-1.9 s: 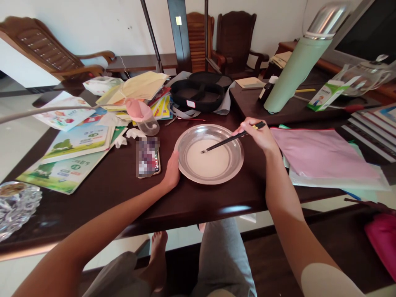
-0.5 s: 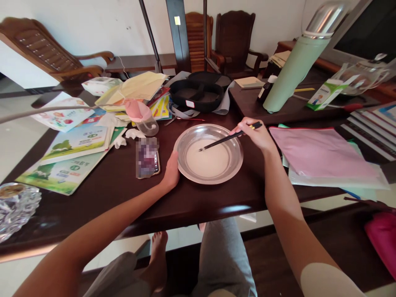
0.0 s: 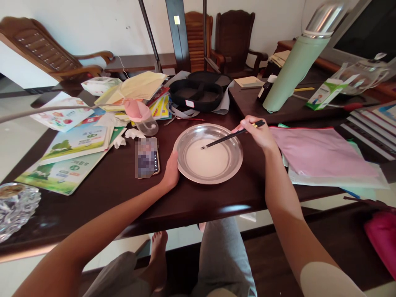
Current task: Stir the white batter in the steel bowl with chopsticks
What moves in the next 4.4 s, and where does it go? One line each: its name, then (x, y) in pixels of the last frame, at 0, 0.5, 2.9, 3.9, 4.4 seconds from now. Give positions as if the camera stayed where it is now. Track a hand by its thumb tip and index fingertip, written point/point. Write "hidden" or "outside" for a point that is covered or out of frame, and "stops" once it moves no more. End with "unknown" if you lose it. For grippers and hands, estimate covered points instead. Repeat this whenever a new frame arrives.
pair of black chopsticks: (233, 135) (234, 136) (240, 140) (239, 141) (236, 142)

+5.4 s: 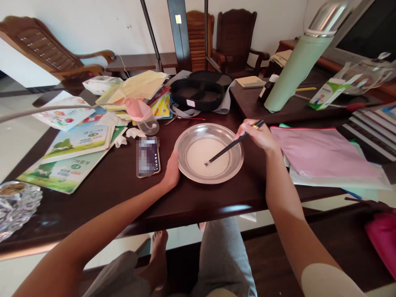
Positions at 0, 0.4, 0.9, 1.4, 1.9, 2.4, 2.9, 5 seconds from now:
pair of black chopsticks: (235, 143) (242, 139) (239, 141) (238, 142) (235, 142) (231, 141) (228, 142) (232, 135)
right hand: (240, 123)/(241, 135) (246, 117)/(247, 132) (244, 119)/(245, 133) (243, 120)/(244, 133) (240, 123)/(241, 134) (238, 124)/(238, 135) (235, 126)/(236, 137) (237, 122)/(239, 132)

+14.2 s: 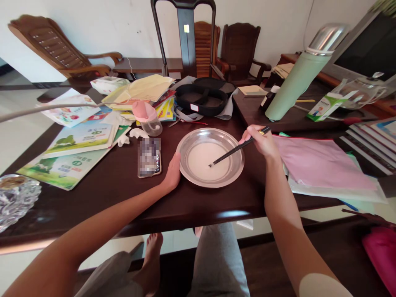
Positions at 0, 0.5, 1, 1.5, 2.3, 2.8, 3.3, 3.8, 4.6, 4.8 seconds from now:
pair of black chopsticks: (240, 147) (238, 147) (234, 148) (230, 148) (236, 147) (233, 148) (228, 146) (229, 146) (235, 147) (239, 141)
right hand: (245, 127)/(244, 140) (245, 127)/(243, 140) (241, 130)/(240, 142) (236, 132)/(237, 143) (241, 129)/(242, 141) (239, 130)/(240, 142) (235, 133)/(235, 142) (235, 132)/(237, 142) (241, 130)/(241, 142) (245, 126)/(244, 138)

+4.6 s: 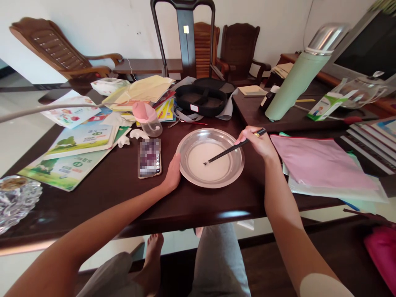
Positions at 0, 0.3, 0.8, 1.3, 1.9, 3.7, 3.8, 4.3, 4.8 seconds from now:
pair of black chopsticks: (235, 147) (239, 141) (243, 143) (243, 144) (237, 148) (238, 148) (231, 148) (230, 146) (234, 143)
right hand: (241, 130)/(241, 142) (244, 127)/(244, 138) (248, 125)/(247, 138) (247, 126)/(247, 140) (242, 130)/(242, 142) (244, 128)/(244, 142) (238, 132)/(239, 143) stops

